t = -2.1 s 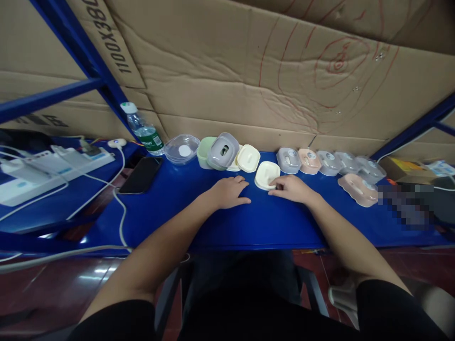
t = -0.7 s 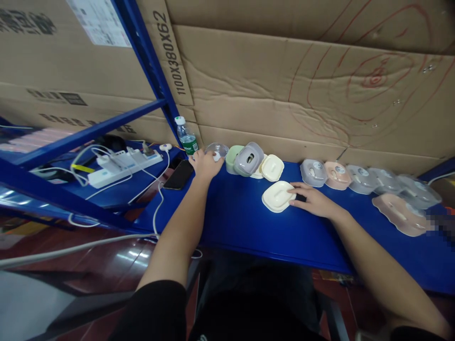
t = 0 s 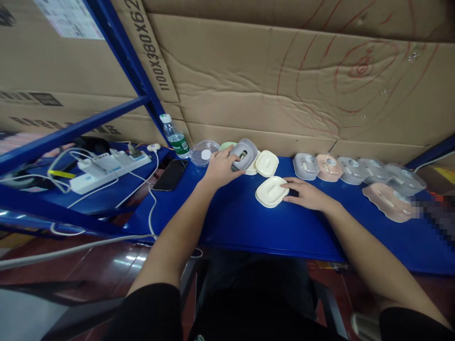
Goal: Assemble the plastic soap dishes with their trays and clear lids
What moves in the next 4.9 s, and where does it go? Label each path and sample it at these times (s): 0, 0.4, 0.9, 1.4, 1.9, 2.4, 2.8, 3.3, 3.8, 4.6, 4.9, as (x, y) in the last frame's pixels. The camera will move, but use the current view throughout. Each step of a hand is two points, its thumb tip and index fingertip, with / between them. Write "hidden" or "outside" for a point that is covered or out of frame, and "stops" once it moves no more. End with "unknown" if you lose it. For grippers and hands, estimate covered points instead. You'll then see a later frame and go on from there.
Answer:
cream soap dish base: (272, 191) (271, 192) (266, 196) (263, 202) (255, 205) hidden hidden hidden hidden hidden hidden
grey slotted soap tray: (243, 155) (232, 143) (264, 160) (283, 181) (273, 194) (271, 202) (270, 205) (270, 206) (271, 205) (267, 207) (267, 207)
green slotted soap tray: hidden (242, 157) (247, 183) stops
clear plastic lid: (204, 152) (204, 152) (204, 152) (204, 152) (204, 152) (204, 152) (204, 152) (204, 152) (204, 149) (270, 179) (268, 193)
left hand: (243, 172)/(240, 161) (236, 159)/(229, 153) (245, 161)/(239, 171) (266, 179)/(264, 188) (251, 213)/(245, 198) (264, 216)/(262, 200) (257, 215)/(263, 201) (259, 211)/(260, 201) (210, 161)/(207, 160) (265, 168)/(258, 165) (260, 167)/(260, 173)
right hand: (282, 199)/(277, 187) (283, 199)/(277, 187) (275, 205)/(275, 193) (294, 178)/(291, 170) (282, 184)/(277, 179) (275, 192)/(284, 196) (275, 193)/(283, 199) (276, 196)/(277, 195) (277, 196)/(276, 194) (271, 197)/(274, 160) (271, 205)/(266, 176)

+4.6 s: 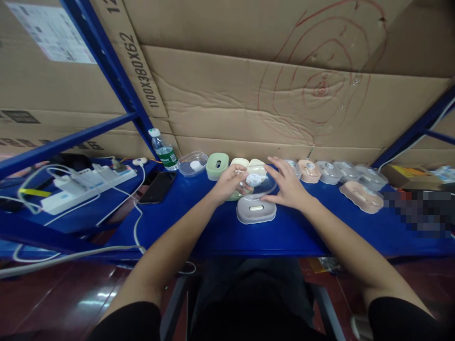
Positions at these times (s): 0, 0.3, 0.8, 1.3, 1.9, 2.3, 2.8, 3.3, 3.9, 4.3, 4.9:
grey slotted soap tray: (256, 209) (256, 209) (254, 210) (254, 209) (316, 197) (336, 196) (344, 196) stops
green slotted soap tray: (238, 191) (238, 191) (238, 189) (241, 188) (241, 190) (242, 190) (247, 191) (241, 187) (228, 185) (226, 184) (244, 187)
clear plastic lid: (256, 181) (256, 194) (253, 205) (254, 204) (315, 194) (336, 193) (344, 193) stops
cream soap dish base: (257, 166) (257, 166) (257, 166) (257, 166) (257, 166) (257, 166) (257, 166) (253, 170) (262, 172) (239, 199) (239, 199)
left hand: (251, 172)/(245, 171) (246, 172)/(248, 178) (241, 188)/(238, 185) (241, 190)/(239, 185) (245, 191)/(240, 187) (248, 205)/(242, 188) (249, 202)/(249, 193) (242, 190)/(241, 192) (229, 172)/(228, 180) (235, 178)/(226, 171) (243, 175)/(242, 174)
right hand: (259, 199)/(259, 165) (259, 208)/(253, 180) (263, 226)/(249, 197) (262, 225)/(248, 196) (316, 206)/(319, 183) (331, 200)/(328, 190) (266, 200)/(260, 184) (261, 187)/(259, 175) (283, 165)/(278, 165) (265, 190)/(266, 190) (256, 198)/(262, 165)

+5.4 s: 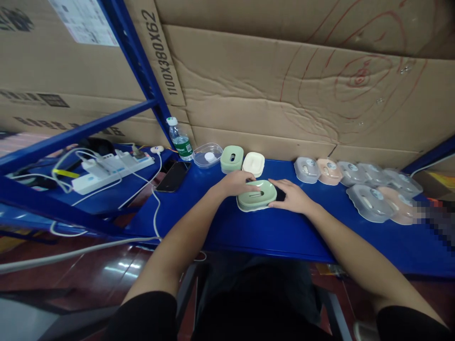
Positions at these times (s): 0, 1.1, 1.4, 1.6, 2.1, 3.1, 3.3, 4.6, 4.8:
clear plastic lid: (208, 154) (206, 151) (209, 153) (207, 152) (209, 153) (272, 175) (269, 180) (262, 191) (263, 190)
left hand: (259, 189)/(255, 186) (222, 152)/(221, 152) (210, 159)/(211, 150) (209, 165)/(211, 165) (207, 158)/(210, 153) (267, 174)/(271, 170) (265, 167)/(267, 168) (261, 183)/(253, 185) (260, 182)/(255, 185)
right hand: (267, 207)/(265, 180) (268, 206)/(264, 181) (269, 203)/(264, 182) (269, 202)/(264, 182) (269, 201)/(264, 182) (282, 181)/(289, 159) (279, 188)/(286, 161) (267, 206)/(263, 181) (267, 205)/(264, 180)

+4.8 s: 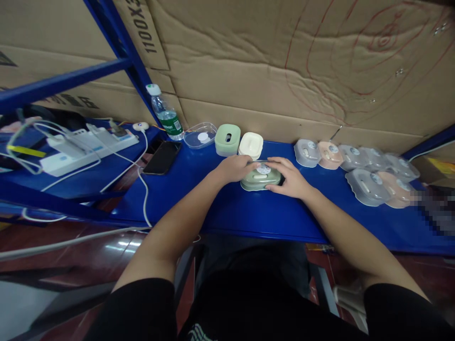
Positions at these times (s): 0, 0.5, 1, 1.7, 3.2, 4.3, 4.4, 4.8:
green slotted soap tray: (260, 178) (263, 184) (264, 180) (263, 178) (348, 186) stops
clear plastic lid: (261, 173) (264, 180) (266, 175) (264, 175) (350, 184) stops
cream soap dish base: (250, 145) (250, 145) (250, 145) (250, 145) (252, 153) (273, 189) stops
left hand: (258, 165)/(252, 168) (257, 165)/(256, 170) (262, 162)/(258, 164) (262, 166)/(258, 164) (254, 172)/(253, 160) (246, 154)/(243, 149) (237, 149)/(233, 141) (232, 147)/(225, 142)
right hand: (264, 190)/(262, 163) (267, 192)/(262, 170) (266, 194)/(263, 162) (264, 194)/(261, 162) (291, 160)/(290, 158) (271, 189)/(267, 170) (272, 187)/(268, 169) (272, 184)/(269, 170)

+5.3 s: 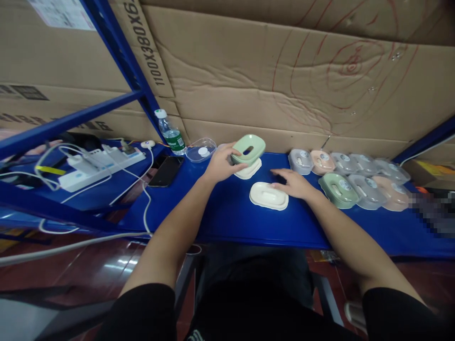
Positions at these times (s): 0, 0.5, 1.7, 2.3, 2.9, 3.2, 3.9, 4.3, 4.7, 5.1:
green slotted soap tray: (248, 150) (264, 192) (265, 190) (264, 190) (266, 191) (266, 191) (268, 191) (268, 190) (269, 188) (268, 183)
clear plastic lid: (200, 149) (200, 149) (200, 150) (201, 142) (268, 175) (268, 176) (268, 186) (269, 185) (270, 184) (267, 180)
left hand: (245, 166)/(240, 157) (253, 202)/(260, 193) (206, 160)/(206, 160) (206, 143)/(203, 141) (263, 167)/(264, 167) (269, 188)/(266, 163) (262, 204)/(270, 176) (264, 201)/(270, 175) (264, 202)/(270, 176) (261, 200)/(265, 166)
right hand: (270, 185)/(269, 170) (271, 214)/(260, 176) (266, 209)/(261, 176) (266, 208)/(258, 178) (275, 178)/(275, 159) (275, 171)/(278, 169) (274, 179)/(277, 181) (277, 176)/(276, 180) (276, 175)/(274, 171) (267, 193)/(264, 180)

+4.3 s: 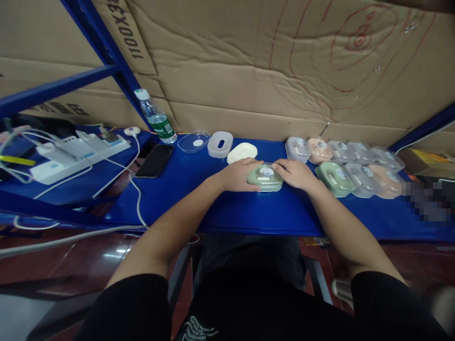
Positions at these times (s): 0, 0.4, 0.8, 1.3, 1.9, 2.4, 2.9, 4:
green slotted soap tray: (264, 179) (265, 177) (264, 172) (312, 175) stops
clear plastic lid: (265, 174) (266, 174) (264, 169) (313, 172) stops
cream soap dish base: (242, 152) (242, 152) (242, 152) (243, 153) (253, 166) (250, 172) stops
grey slotted soap tray: (220, 144) (220, 144) (220, 144) (220, 144) (220, 144) (220, 144) (226, 147) (257, 159)
left hand: (260, 191)/(266, 163) (260, 191)/(266, 164) (257, 189)/(261, 154) (252, 178)/(252, 164) (242, 174)/(251, 171) (246, 162)/(244, 156) (231, 159)/(234, 150) (247, 156)/(251, 154)
right hand: (273, 164)/(272, 169) (273, 163)/(271, 160) (263, 183)/(260, 169) (263, 176)/(262, 164) (264, 173)/(266, 165) (261, 188)/(256, 171) (266, 180)/(262, 179) (268, 166)/(270, 146)

